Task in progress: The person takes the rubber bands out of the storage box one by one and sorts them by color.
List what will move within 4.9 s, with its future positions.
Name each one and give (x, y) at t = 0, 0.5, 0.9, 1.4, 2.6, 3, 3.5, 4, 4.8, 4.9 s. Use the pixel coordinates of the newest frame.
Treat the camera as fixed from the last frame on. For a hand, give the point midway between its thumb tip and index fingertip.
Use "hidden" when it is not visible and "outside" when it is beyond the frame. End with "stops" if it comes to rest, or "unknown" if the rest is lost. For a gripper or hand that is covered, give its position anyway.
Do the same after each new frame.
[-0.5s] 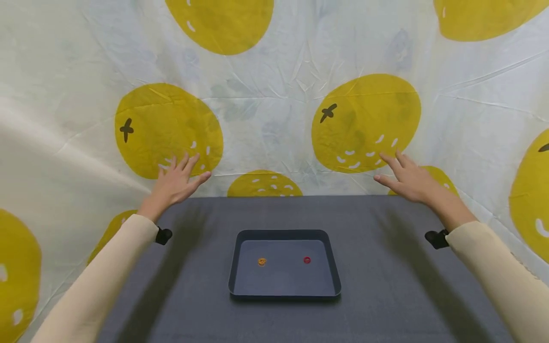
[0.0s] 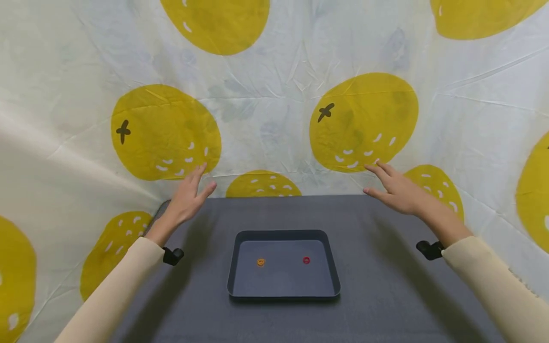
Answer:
left hand: (214, 174) (223, 191) (231, 202) (243, 215) (249, 233) stops
right hand: (370, 178) (353, 190) (335, 201) (318, 210) (279, 233) (268, 236) (266, 247) (263, 258) stops

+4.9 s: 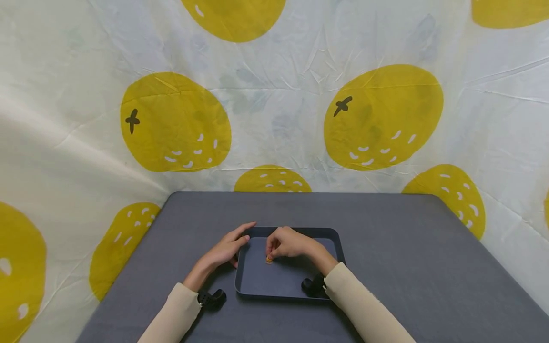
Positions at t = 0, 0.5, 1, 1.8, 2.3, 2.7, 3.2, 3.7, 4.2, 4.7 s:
orange rubber band: hidden (270, 258) (281, 244) (320, 231) (337, 226) (352, 224) (359, 233) (360, 238) stops
right hand: (274, 259) (273, 258) (285, 247) (326, 234) (342, 227) (357, 225) (365, 233) (365, 239) stops

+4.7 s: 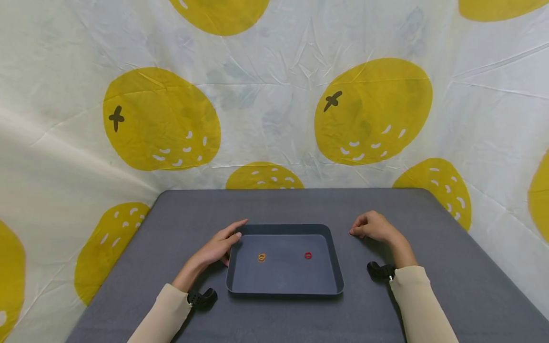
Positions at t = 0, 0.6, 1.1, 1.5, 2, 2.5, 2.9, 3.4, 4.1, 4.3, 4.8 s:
right hand: (358, 234) (359, 233) (358, 225) (353, 218) (345, 213) (334, 214) (326, 217) (319, 217) (296, 221) (286, 224) (269, 237)

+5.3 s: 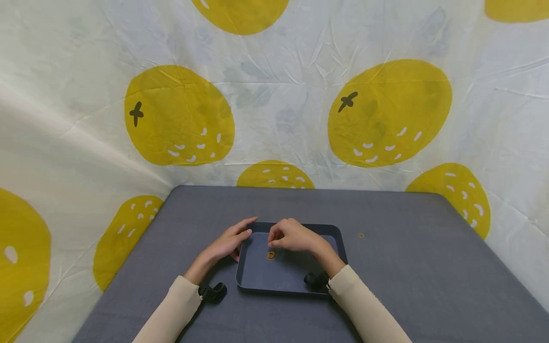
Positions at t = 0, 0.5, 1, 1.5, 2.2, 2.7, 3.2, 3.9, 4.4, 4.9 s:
orange rubber band: hidden hidden hidden hidden hidden (270, 252) (270, 252) (271, 245) (277, 240) (282, 238)
right hand: (274, 247) (277, 253) (277, 254) (278, 255) (278, 255) (278, 253) (278, 252) (278, 246) (285, 241) (290, 240)

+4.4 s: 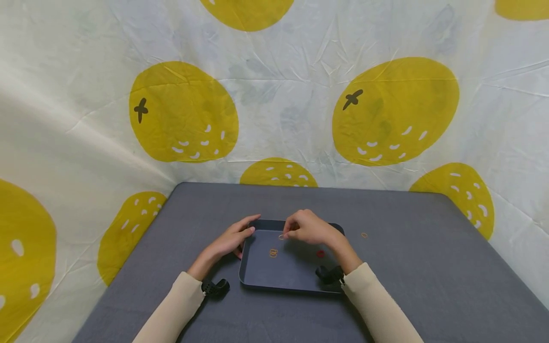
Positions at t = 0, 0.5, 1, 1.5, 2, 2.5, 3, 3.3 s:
orange rubber band: (281, 237) (286, 235) (288, 237) (297, 237) (308, 227) (332, 223) (358, 220) (369, 222)
right hand: (289, 239) (294, 237) (296, 239) (305, 239) (318, 230) (341, 227) (367, 224) (377, 226)

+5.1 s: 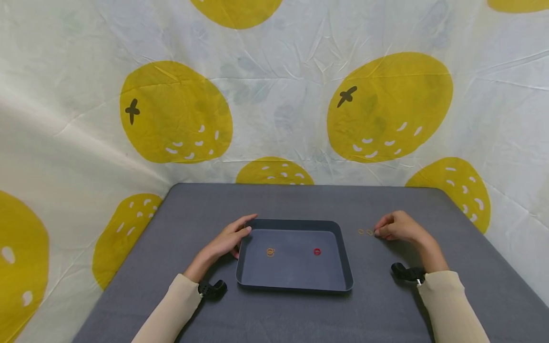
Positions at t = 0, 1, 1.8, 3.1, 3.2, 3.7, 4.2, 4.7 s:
right hand: (383, 235) (369, 218) (353, 214) (306, 213) (300, 212) (284, 218) (272, 238) (273, 250)

